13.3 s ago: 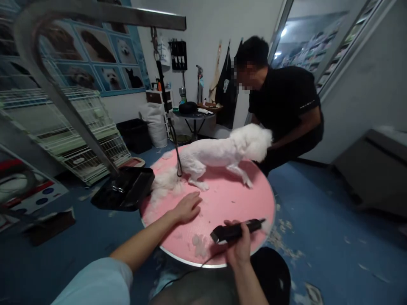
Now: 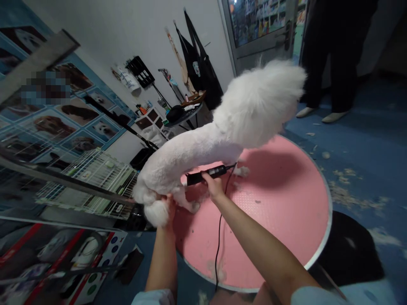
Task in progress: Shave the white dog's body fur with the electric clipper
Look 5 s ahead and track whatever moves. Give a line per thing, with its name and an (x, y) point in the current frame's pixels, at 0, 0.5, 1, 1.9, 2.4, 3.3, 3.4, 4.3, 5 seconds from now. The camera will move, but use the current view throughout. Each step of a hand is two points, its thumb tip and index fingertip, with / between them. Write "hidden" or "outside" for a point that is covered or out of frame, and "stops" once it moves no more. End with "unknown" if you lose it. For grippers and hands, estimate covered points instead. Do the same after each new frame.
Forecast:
black electric clipper: (206, 175) (208, 178) (203, 180) (205, 180) (219, 187) (203, 176) (202, 175) (195, 181) (193, 186)
right hand: (201, 171)/(205, 173) (206, 174)/(208, 179) (201, 174)/(200, 179) (201, 177)/(202, 178) (210, 188)/(216, 185) (195, 180)/(192, 174) (196, 179)/(192, 174) (188, 190)/(184, 176) (187, 192)/(184, 178)

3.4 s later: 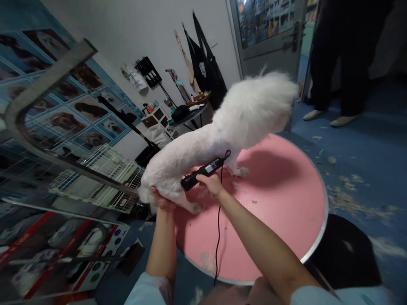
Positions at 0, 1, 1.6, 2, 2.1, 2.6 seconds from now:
black electric clipper: (202, 173) (195, 178) (193, 183) (193, 183) (191, 189) (188, 192)
right hand: (195, 176)/(192, 172) (187, 186)/(184, 173) (187, 189)/(185, 175) (188, 192)/(184, 180) (187, 195)/(185, 183) (181, 192)/(183, 185)

